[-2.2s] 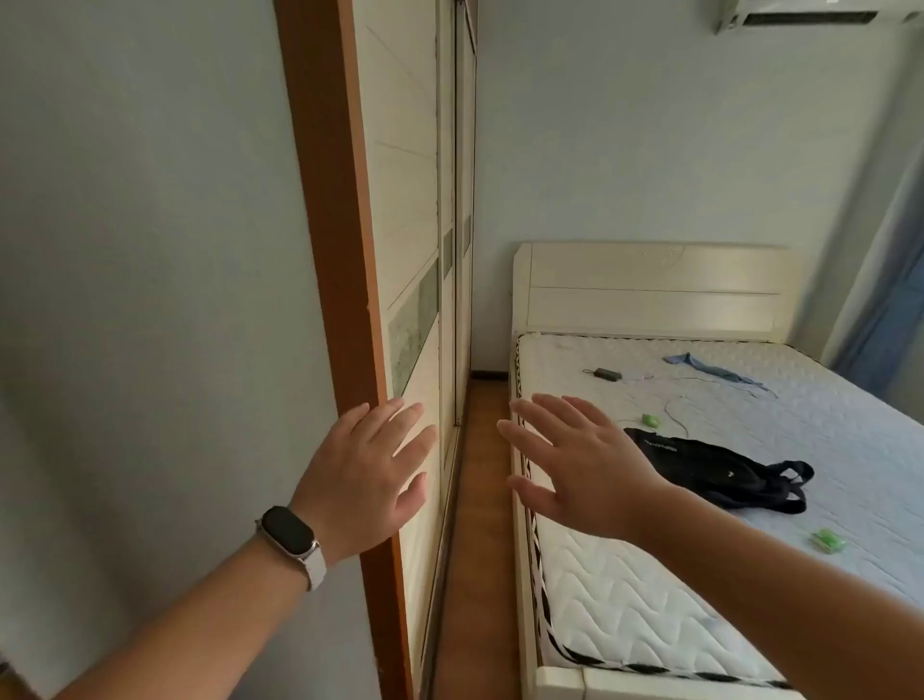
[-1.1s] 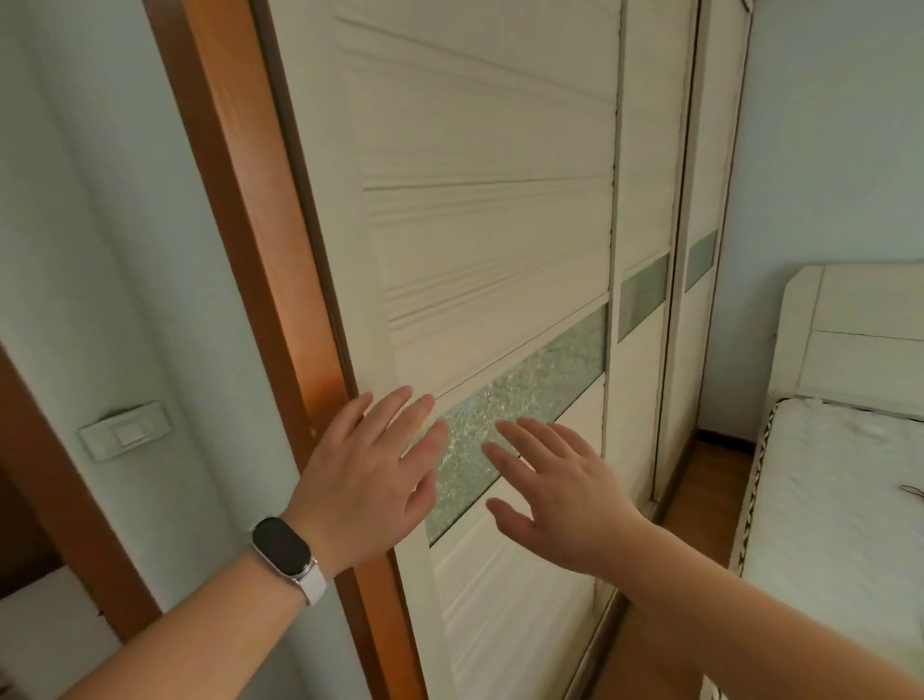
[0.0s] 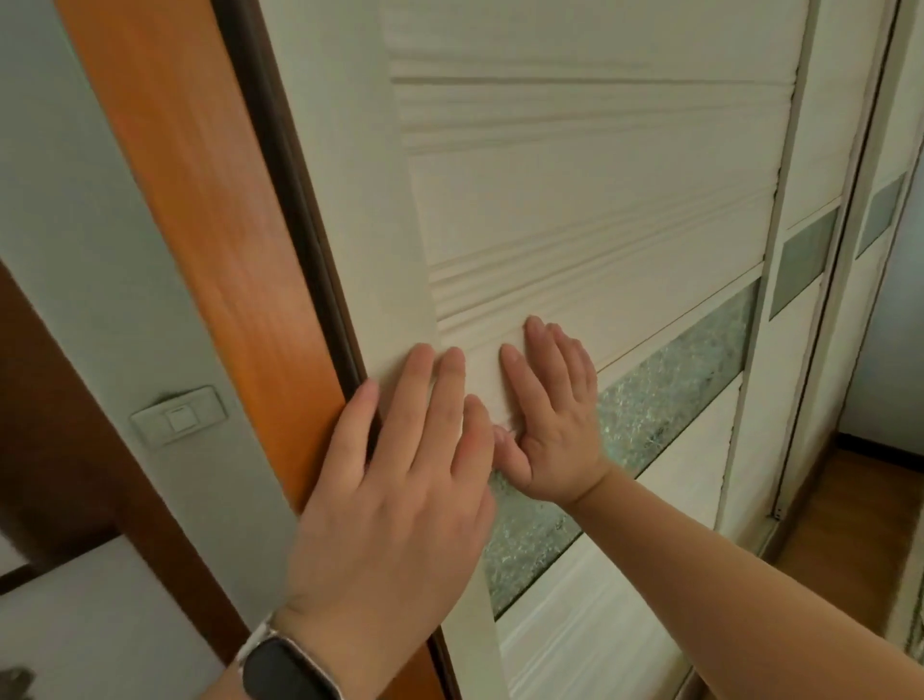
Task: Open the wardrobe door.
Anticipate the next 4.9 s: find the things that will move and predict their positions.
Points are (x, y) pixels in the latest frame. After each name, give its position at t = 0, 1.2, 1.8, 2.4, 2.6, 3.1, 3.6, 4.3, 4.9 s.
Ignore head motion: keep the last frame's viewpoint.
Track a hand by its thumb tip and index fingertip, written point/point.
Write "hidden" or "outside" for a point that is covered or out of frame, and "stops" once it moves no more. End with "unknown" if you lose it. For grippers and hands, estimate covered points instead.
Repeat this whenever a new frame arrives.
cream sliding wardrobe door with green stripe: (614, 296) (729, 246) (751, 228) (759, 229) (762, 227) (785, 215) (812, 200) (833, 189) (843, 187)
left hand: (472, 462)/(443, 396) (643, 354)/(634, 323) (662, 347)/(658, 311) (681, 330)/(677, 301) (689, 325)/(682, 300) (712, 309)/(707, 289) (743, 288)/(736, 272) (760, 275)/(753, 259) (760, 300)/(762, 278)
right hand: (492, 411)/(513, 330) (650, 314)/(659, 261) (678, 297)/(682, 251) (686, 290)/(690, 248) (693, 286)/(696, 245) (718, 272)/(719, 235) (746, 254)/(746, 222) (768, 241)/(768, 212) (769, 246)/(778, 215)

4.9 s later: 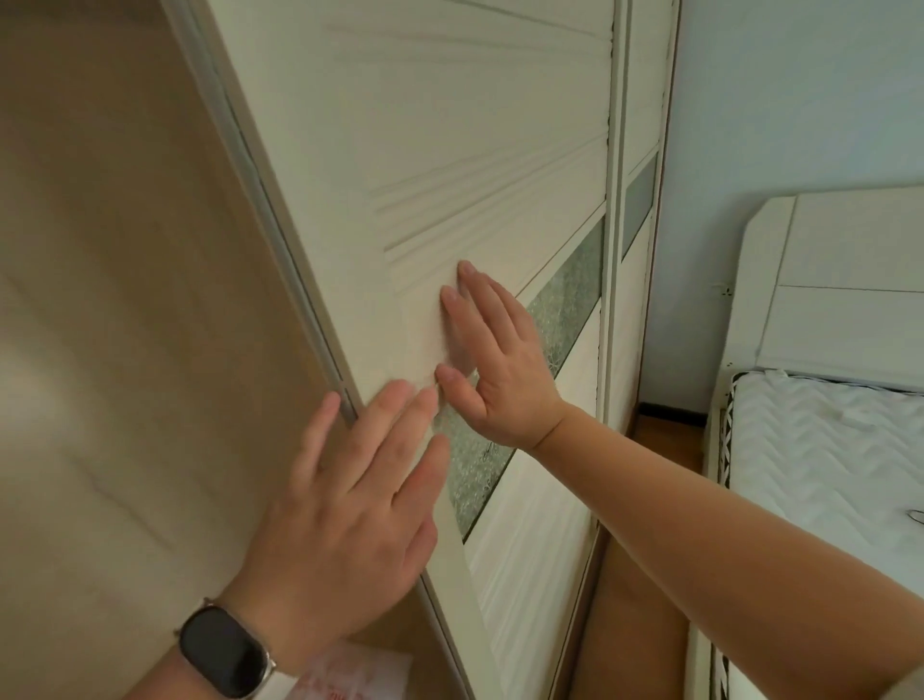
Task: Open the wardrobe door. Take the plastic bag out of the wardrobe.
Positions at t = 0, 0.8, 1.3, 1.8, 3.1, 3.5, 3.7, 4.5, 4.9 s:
cream sliding wardrobe door with green stripe: (508, 253) (399, 359) (399, 359) (399, 359) hidden hidden hidden hidden hidden
white plastic bag with red print: (354, 674) (354, 674) (354, 674) (354, 674) outside outside outside outside outside
left hand: (415, 489)/(419, 433) outside outside outside outside outside outside outside outside
right hand: (439, 349)/(449, 283) outside outside outside outside outside outside outside outside

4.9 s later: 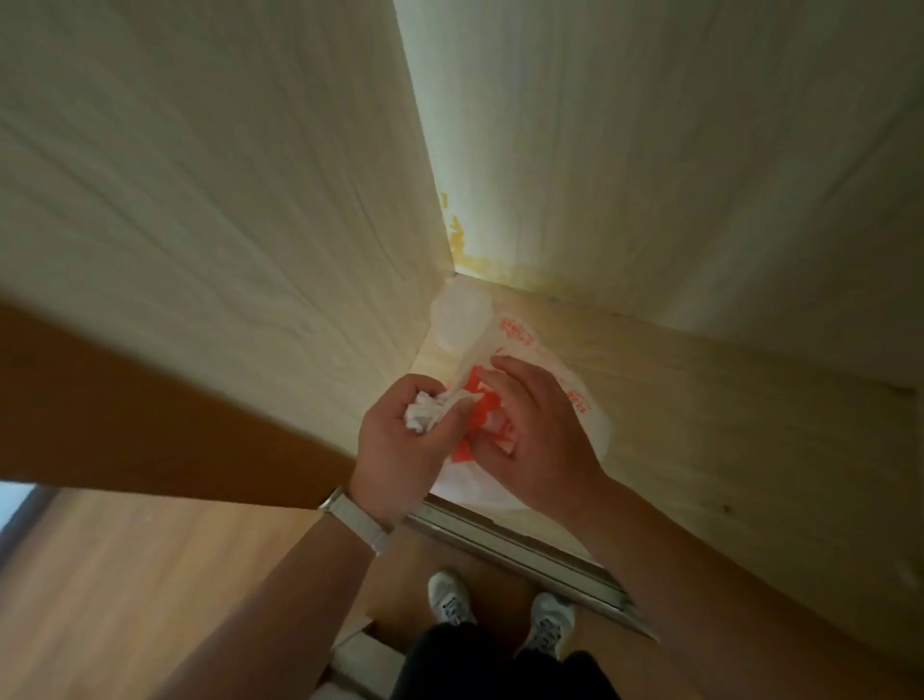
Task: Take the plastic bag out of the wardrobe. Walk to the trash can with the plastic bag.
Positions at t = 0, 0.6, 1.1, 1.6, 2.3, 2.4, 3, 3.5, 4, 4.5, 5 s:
white plastic bag with red print: (505, 382) (348, 495) outside outside outside outside hidden outside outside hidden hidden
left hand: (474, 403)/(453, 409) (318, 481)/(294, 493) outside outside outside outside unknown
right hand: (467, 428)/(480, 376) (326, 519)/(326, 434) outside/(167, 617) outside outside outside outside outside outside unknown

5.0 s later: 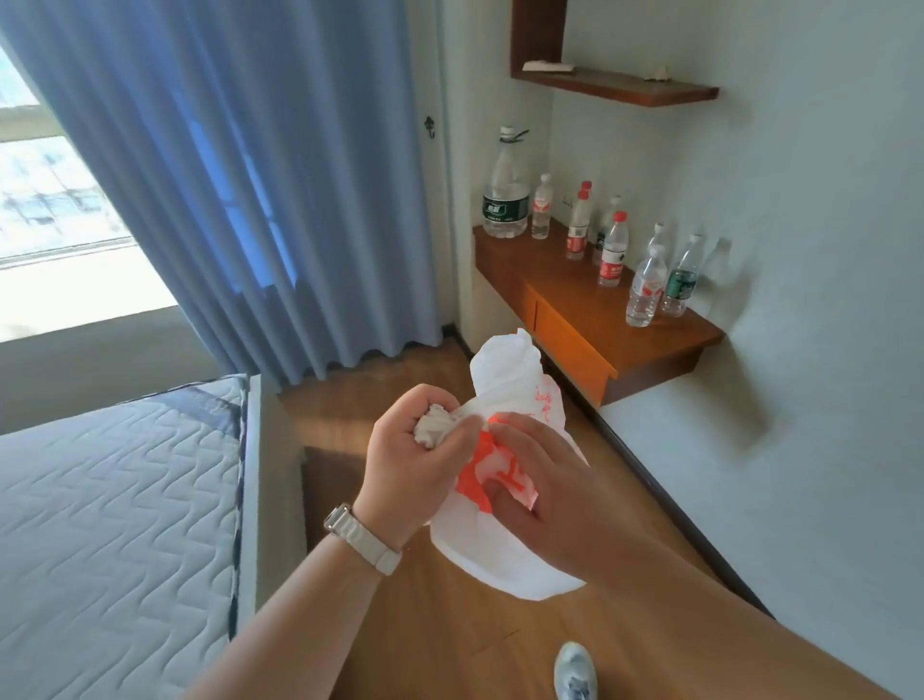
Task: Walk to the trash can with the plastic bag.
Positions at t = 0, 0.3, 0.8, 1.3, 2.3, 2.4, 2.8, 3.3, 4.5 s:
white plastic bag with red print: (505, 465) (446, 356) (437, 266) (321, 232) (211, 188) (208, 183) (167, 181) (88, 192) outside
left hand: (474, 417)/(465, 422) (420, 325)/(419, 321) (409, 239)/(406, 236) (299, 217)/(292, 214) (194, 172)/(190, 173) (191, 167)/(187, 168) (151, 164)/(146, 166) (61, 178)/(58, 178) outside
right hand: (482, 483)/(484, 430) (432, 373)/(427, 342) (420, 279)/(410, 262) (314, 244)/(307, 228) (209, 202)/(198, 189) (207, 197)/(195, 184) (168, 198)/(153, 186) (86, 206)/(65, 199) outside

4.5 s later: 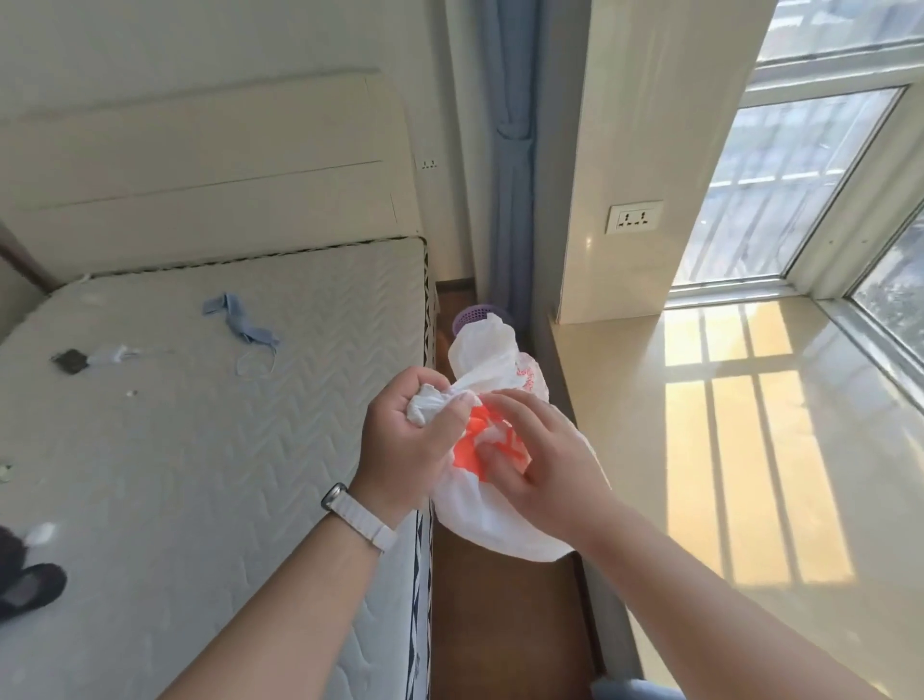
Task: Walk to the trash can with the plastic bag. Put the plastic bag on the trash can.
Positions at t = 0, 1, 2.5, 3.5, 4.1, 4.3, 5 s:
white plastic bag with red print: (498, 440) (442, 223) (462, 231) (472, 298) (483, 317) stops
left hand: (472, 396)/(455, 398) (430, 195)/(423, 198) (459, 224)/(456, 222) (475, 286)/(474, 285) (484, 314)/(483, 313) (482, 323)/(481, 322) (481, 320)/(482, 322)
right hand: (486, 441)/(483, 399) (438, 233)/(442, 215) (461, 238)/(463, 233) (473, 300)/(474, 298) (482, 325)/(482, 324) (482, 330)/(482, 329) (490, 322)/(490, 324)

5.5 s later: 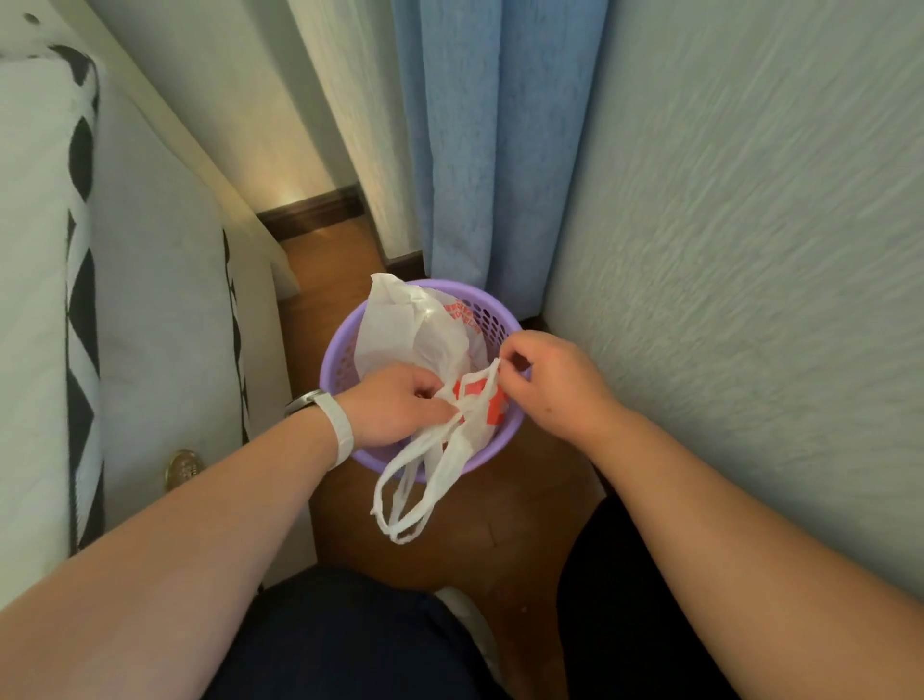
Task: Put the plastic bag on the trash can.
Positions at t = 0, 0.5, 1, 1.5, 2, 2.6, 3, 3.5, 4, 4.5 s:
white plastic bag with red print: (433, 375) (447, 369) (428, 357) (441, 371) (425, 368) (426, 346) (438, 343) stops
left hand: (466, 405)/(465, 407) (418, 320)/(423, 330) (431, 317)/(439, 334) (378, 307)/(368, 331) (394, 342)/(390, 351) (376, 305)/(359, 309) (424, 368)/(427, 350) (401, 330)/(391, 284) (390, 333)/(369, 299) (404, 394)/(397, 379)
right hand: (500, 364)/(504, 371) (537, 346)/(545, 352) (440, 389)/(436, 374) (534, 429)/(508, 390) (450, 394)/(448, 391) (456, 346)/(459, 299) (460, 324)/(464, 289) (469, 327)/(467, 288) (474, 323)/(480, 302) (491, 376)/(485, 345)

